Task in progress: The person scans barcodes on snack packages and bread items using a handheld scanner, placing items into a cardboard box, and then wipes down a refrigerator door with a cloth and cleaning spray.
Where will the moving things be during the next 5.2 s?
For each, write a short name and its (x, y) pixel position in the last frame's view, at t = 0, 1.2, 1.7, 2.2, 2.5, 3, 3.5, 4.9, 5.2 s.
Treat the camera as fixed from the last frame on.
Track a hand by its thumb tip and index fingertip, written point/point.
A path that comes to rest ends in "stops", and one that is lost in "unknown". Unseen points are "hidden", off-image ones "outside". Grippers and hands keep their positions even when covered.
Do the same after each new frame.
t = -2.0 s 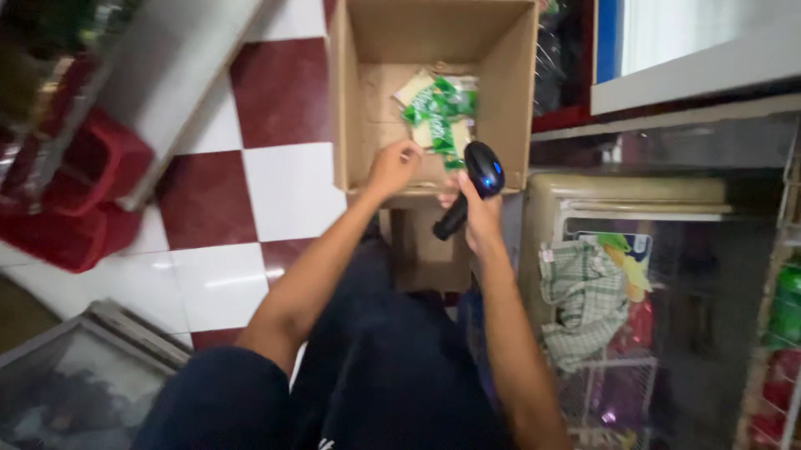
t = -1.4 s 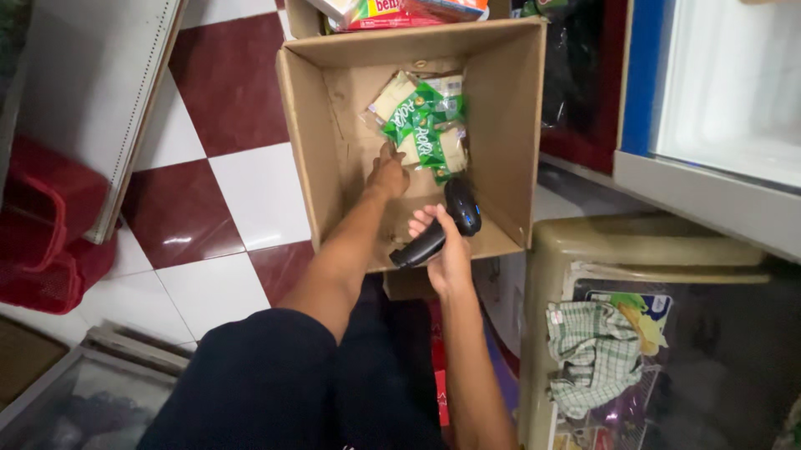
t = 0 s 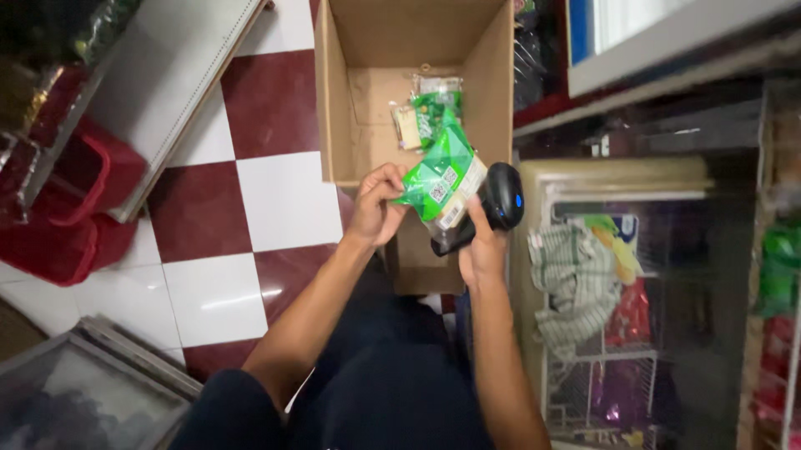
black handheld barcode scanner: (501, 199) (453, 351) (404, 399) (382, 424) (388, 437) (392, 437) outside outside (413, 443)
green Aoka bread packet: (443, 183) (360, 295) (312, 349) (304, 358) (314, 364) (316, 376) (322, 386) (323, 348) (353, 349)
left hand: (397, 191)/(393, 191) (352, 377)/(341, 345) (302, 449)/(295, 410) (277, 443)/(289, 407) (285, 440)/(295, 405) (295, 444)/(302, 413) (307, 442)/(312, 408) (305, 390)/(317, 361) (344, 392)/(342, 355)
right hand: (471, 203)/(485, 184) (411, 360)/(429, 337) (362, 410)/(377, 387) (338, 434)/(356, 412) (341, 438)/(362, 427) (340, 442)/(366, 426) outside/(359, 435) outside (378, 444)/(384, 431)

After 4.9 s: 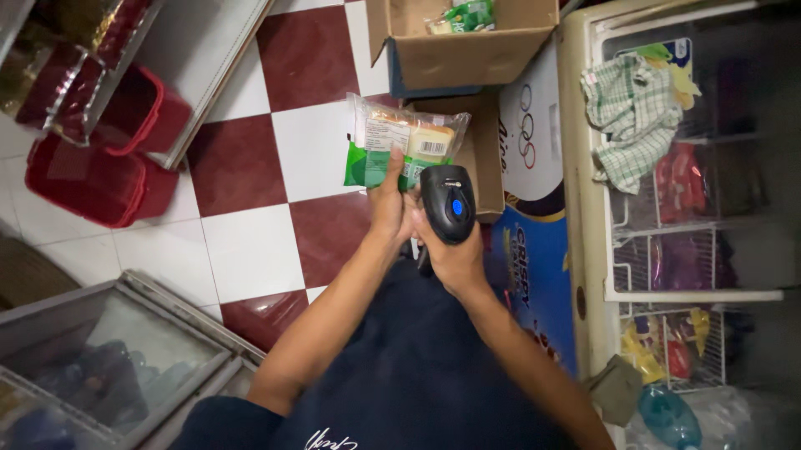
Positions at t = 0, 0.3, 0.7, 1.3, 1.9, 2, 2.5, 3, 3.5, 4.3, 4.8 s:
black handheld barcode scanner: (447, 205) (504, 187) (656, 177) (800, 260) outside outside outside outside outside outside outside
green Aoka bread packet: (400, 148) (431, 139) (558, 148) (725, 176) (763, 178) (759, 156) (797, 47) outside outside stops
left hand: (395, 152)/(399, 145) (434, 144)/(424, 132) (588, 170)/(599, 131) (714, 215)/outside (800, 157)/outside (797, 129)/outside outside outside outside outside (437, 18)/(436, 6)
right hand: (416, 218)/(420, 214) (470, 190)/(474, 184) (624, 177)/(641, 154) (756, 224)/(788, 234) outside outside outside outside outside outside (481, 6)/outside

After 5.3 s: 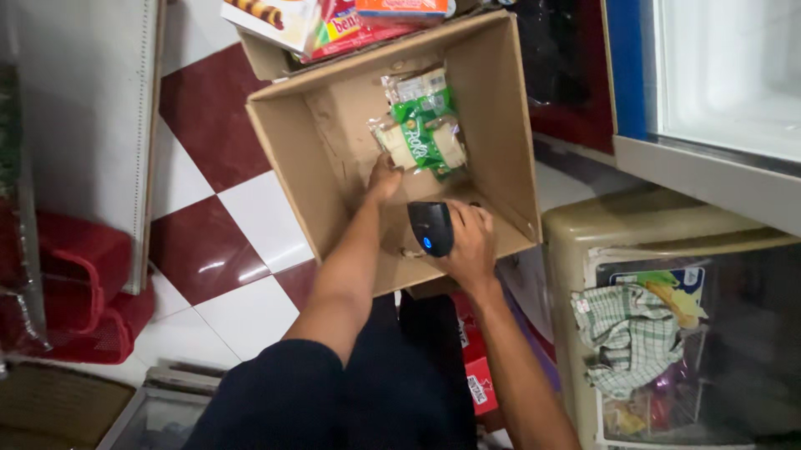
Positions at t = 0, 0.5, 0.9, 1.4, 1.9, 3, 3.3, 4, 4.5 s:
black handheld barcode scanner: (431, 229) (431, 226) (434, 224) (439, 219) (440, 221) (634, 425) outside outside outside
green Aoka bread packet: (409, 144) (415, 145) (425, 126) (424, 120) (411, 146) outside outside outside outside
left hand: (401, 166)/(390, 151) (408, 160)/(403, 161) (419, 143)/(416, 146) (419, 138)/(416, 142) (405, 162)/(394, 143) (562, 441)/(555, 399) outside/(609, 449) outside outside
right hand: (428, 239)/(441, 204) (425, 239)/(443, 206) (428, 232)/(445, 204) (433, 228)/(446, 205) (438, 229)/(446, 207) (573, 433)/(600, 405) outside/(649, 442) outside outside

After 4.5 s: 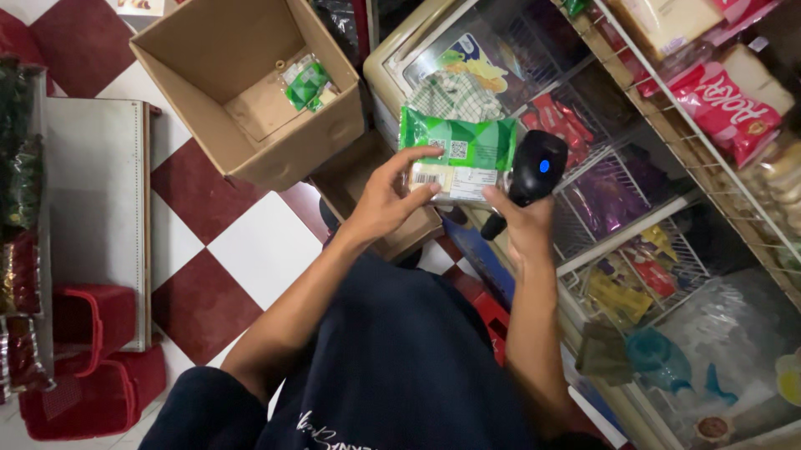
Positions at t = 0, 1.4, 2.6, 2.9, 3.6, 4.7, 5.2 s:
black handheld barcode scanner: (536, 169) (565, 314) (462, 162) (460, 115) (343, 119) (338, 116) (354, 149)
green Aoka bread packet: (457, 155) (521, 259) (399, 134) (391, 132) (284, 84) (279, 71) (324, 91)
green and white checked cloth: (453, 98) (453, 98) (425, 172) (415, 153) (329, 172) (256, 87) (289, 122)
left hand: (437, 189)/(441, 152) (491, 228)/(492, 248) (382, 150)/(395, 147) (367, 150)/(386, 153) (262, 118)/(278, 125) (265, 86)/(282, 94) (294, 93)/(309, 102)
right hand: (486, 195)/(509, 164) (534, 301)/(541, 304) (432, 185)/(452, 173) (424, 138)/(437, 132) (335, 146)/(351, 122) (309, 134)/(340, 113) (333, 163)/(353, 151)

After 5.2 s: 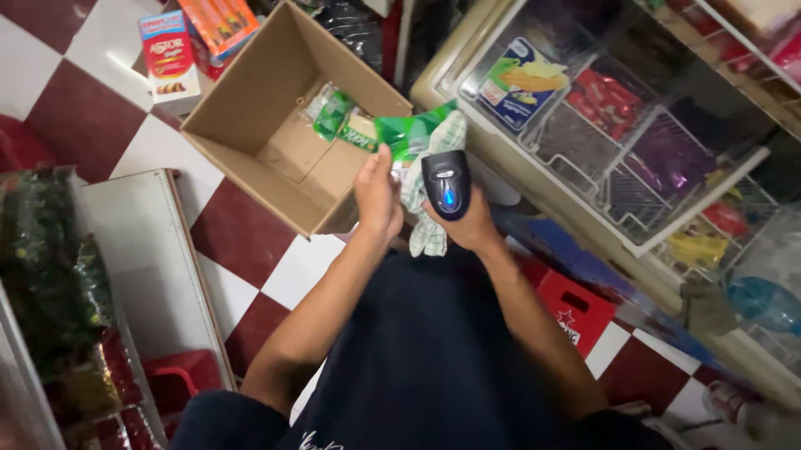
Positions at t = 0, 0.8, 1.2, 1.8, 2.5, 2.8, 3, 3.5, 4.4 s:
black handheld barcode scanner: (446, 185) (598, 131) (611, 133) (631, 124) (549, 175) (558, 174) (609, 142) (684, 123) outside
green Aoka bread packet: (411, 140) (482, 132) (532, 140) (539, 141) (525, 93) (532, 93) (532, 97) (604, 86) outside
green and white checked cloth: (425, 194) (580, 91) stops
left hand: (383, 150)/(396, 153) (437, 133)/(450, 135) (530, 149)/(513, 97) (538, 165)/(534, 126) (542, 141)/(533, 83) (549, 142)/(545, 84) (546, 145)/(547, 95) (606, 145)/(626, 96) outside
right hand: (430, 205)/(443, 187) (565, 138)/(576, 127) (570, 153)/(586, 127) (593, 142)/(605, 119) (528, 200)/(532, 191) (535, 197)/(537, 192) (562, 156)/(568, 134) (644, 121)/(655, 100) (665, 6)/outside

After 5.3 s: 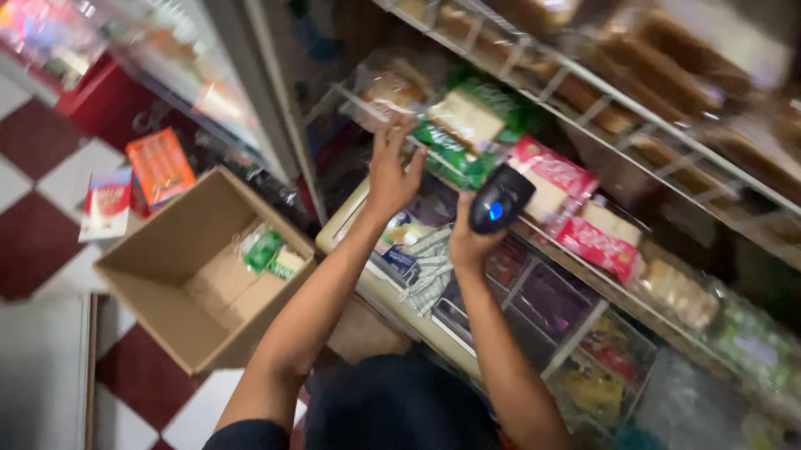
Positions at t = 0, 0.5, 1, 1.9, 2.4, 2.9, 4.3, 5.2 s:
black handheld barcode scanner: (499, 200) (322, 248) (275, 235) (270, 266) (273, 265) (276, 256) (357, 258) (343, 248)
green Aoka bread packet: (287, 264) (287, 264) (287, 264) (299, 266) (302, 271) (237, 251) (286, 271) (276, 281)
left hand: (422, 150)/(414, 125) (259, 273)/(265, 274) (264, 289)/(266, 290) (293, 268)/(278, 264) (295, 275)/(291, 275) (233, 267)/(225, 267) (246, 282)/(244, 255) (205, 277)/(220, 262)
right hand: (458, 195)/(483, 185) (301, 264)/(305, 251) (256, 249)/(274, 245) (264, 271)/(277, 262) (270, 274)/(280, 258) (261, 269)/(279, 261) (324, 277)/(339, 259) (311, 268)/(323, 256)

